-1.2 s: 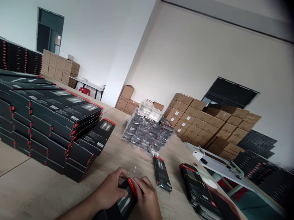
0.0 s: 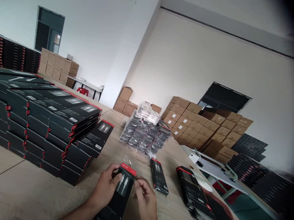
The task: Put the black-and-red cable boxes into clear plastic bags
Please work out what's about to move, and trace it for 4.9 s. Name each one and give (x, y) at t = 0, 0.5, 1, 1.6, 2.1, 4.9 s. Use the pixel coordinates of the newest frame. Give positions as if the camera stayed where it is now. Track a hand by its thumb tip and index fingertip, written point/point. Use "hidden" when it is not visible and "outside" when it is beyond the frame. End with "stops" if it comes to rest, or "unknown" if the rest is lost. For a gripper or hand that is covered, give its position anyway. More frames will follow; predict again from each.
black-and-red cable box: (119, 193) (128, 188) (129, 186) (136, 179) (138, 169) (165, 166)
clear plastic bag: (128, 165) (141, 176) (129, 184) (135, 183) (137, 172) (165, 169)
left hand: (123, 175)/(125, 169) (119, 189)/(121, 182) (122, 192)/(124, 184) (126, 207)/(132, 189) unknown
right hand: (136, 181)/(133, 185) (131, 194)/(132, 181) (129, 195)/(128, 180) (144, 178)/(144, 175) (131, 179)/(142, 170) (91, 159)/(90, 140)

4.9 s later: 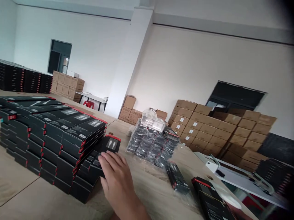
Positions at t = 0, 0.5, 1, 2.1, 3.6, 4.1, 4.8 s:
black-and-red cable box: (106, 153) outside outside outside outside outside outside
clear plastic bag: hidden hidden outside (151, 200) (141, 198) (145, 204) (145, 199)
right hand: (99, 174)/(97, 155) outside outside outside/(212, 203) (141, 208)/(141, 213) (149, 203)/(148, 205) (150, 206)/(145, 204)

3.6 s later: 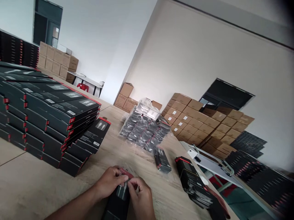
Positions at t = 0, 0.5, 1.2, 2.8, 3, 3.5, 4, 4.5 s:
black-and-red cable box: (118, 198) (116, 200) (113, 203) (119, 194) (120, 187) (127, 189) (129, 186) (141, 184)
clear plastic bag: (130, 174) (132, 179) (133, 175) (136, 170) (132, 159) (146, 186) (129, 185) (140, 187)
left hand: (129, 177)/(124, 185) (126, 187)/(122, 187) (123, 194)/(126, 187) (123, 175)/(128, 170) (124, 169)/(127, 165) (115, 198)/(118, 187) (119, 198)/(124, 190) (129, 214)/(134, 190)
right hand: (129, 182)/(128, 185) (136, 178)/(135, 179) (137, 180)/(133, 179) (136, 177)/(136, 181) (139, 174)/(135, 176) (133, 195)/(135, 178) (131, 190)/(131, 178) (150, 176)/(146, 175)

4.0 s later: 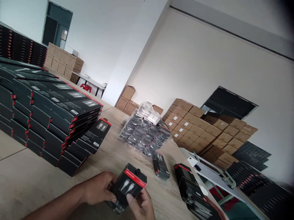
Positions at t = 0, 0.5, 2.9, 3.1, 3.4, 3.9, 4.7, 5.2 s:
black-and-red cable box: (126, 189) (138, 188) (162, 163) stops
black-and-red cable box: (96, 134) (96, 134) (97, 131) (121, 166) (115, 198) (122, 205) (115, 202) (115, 199)
clear plastic bag: (126, 188) (137, 191) (163, 167) stops
clear plastic bag: hidden hidden hidden hidden hidden outside (129, 183) (128, 183)
left hand: (115, 201)/(121, 193) (125, 218)/(131, 194) unknown
right hand: (128, 194)/(128, 181) (148, 180)/(144, 179) (97, 135)/(102, 132) (122, 177)/(127, 163) outside outside (130, 180)/(128, 185) (130, 186)/(127, 182)

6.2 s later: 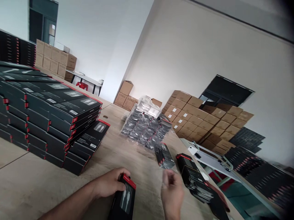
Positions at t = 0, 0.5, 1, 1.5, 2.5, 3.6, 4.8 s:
black-and-red cable box: (123, 199) (119, 203) (119, 202) (120, 201) (121, 193) (124, 190) (123, 187)
clear plastic bag: (165, 167) (143, 175) (138, 173) (139, 172) (138, 171) (140, 166) (138, 167)
left hand: (127, 189)/(131, 178) (125, 189)/(129, 172) (125, 189)/(129, 172) (124, 190)/(127, 174) (124, 180)/(129, 170) (129, 176)/(135, 174) (125, 172)/(128, 164)
right hand: (161, 171)/(160, 171) (135, 180)/(130, 180) (140, 177)/(134, 173) (140, 173)/(134, 172) (139, 178)/(132, 179) (143, 173)/(144, 177) (141, 177)/(140, 178)

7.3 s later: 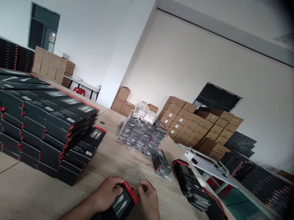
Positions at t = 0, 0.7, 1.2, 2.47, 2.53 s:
black-and-red cable box: (117, 204) (118, 197) (119, 194) (128, 195) (128, 194)
clear plastic bag: (137, 177) (133, 173) (134, 172) (132, 187) (131, 187)
left hand: (121, 190)/(129, 187) (122, 179)/(128, 173) (121, 176)/(124, 171) (117, 204)/(121, 189) (117, 202)/(119, 191)
right hand: (137, 183)/(138, 186) (136, 185)/(137, 189) (136, 180)/(135, 185) (121, 216)/(121, 189) outside/(119, 191)

